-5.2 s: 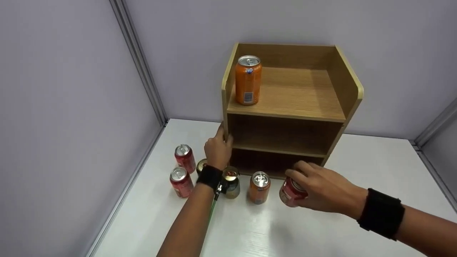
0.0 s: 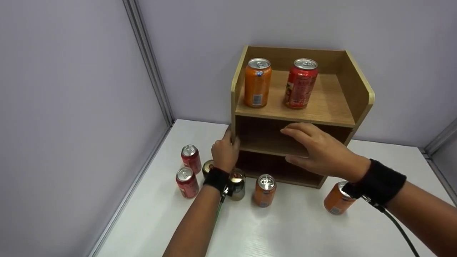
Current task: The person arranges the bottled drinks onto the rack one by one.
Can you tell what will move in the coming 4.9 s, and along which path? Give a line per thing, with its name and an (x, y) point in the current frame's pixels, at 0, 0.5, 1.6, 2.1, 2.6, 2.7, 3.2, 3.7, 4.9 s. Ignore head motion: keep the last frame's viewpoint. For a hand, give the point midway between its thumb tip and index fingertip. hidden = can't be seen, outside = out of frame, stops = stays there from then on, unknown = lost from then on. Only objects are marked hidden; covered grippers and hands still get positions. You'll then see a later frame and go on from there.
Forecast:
right hand: (284, 145) (279, 160) (272, 173) (272, 171) (271, 177) (270, 179) (267, 181) (265, 184) (264, 187)

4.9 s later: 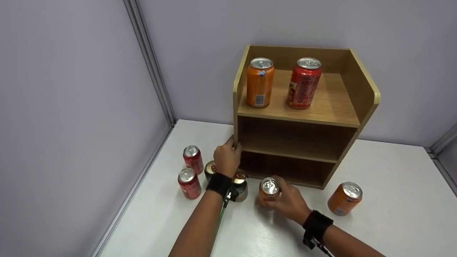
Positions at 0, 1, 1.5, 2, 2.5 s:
orange soda can: (268, 193) (278, 207) (301, 193) (314, 176) (327, 158)
right hand: (267, 188) (275, 201) (299, 187) (313, 171) (328, 153)

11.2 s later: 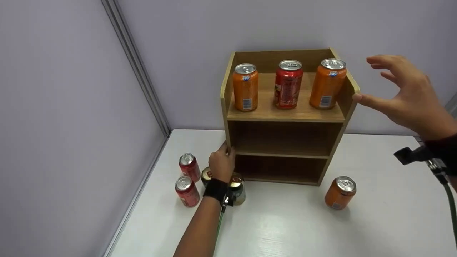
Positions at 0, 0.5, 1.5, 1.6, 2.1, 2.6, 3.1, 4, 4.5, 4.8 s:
right hand: (359, 80) (385, 89) (397, 132) (397, 135) (386, 156) (366, 170) (350, 182) (342, 187) stops

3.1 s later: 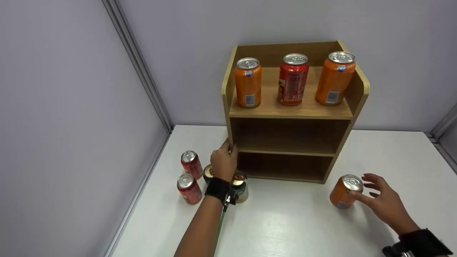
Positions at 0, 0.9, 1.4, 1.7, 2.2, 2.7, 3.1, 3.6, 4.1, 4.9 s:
orange soda can: (346, 191) (346, 191) (346, 191) (346, 191) (348, 192) (350, 196) (345, 195) (337, 190) (311, 171) (272, 147)
right hand: (357, 180) (348, 185) (348, 187) (348, 186) (351, 188) (351, 190) (345, 190) (336, 184) (310, 167) (269, 141)

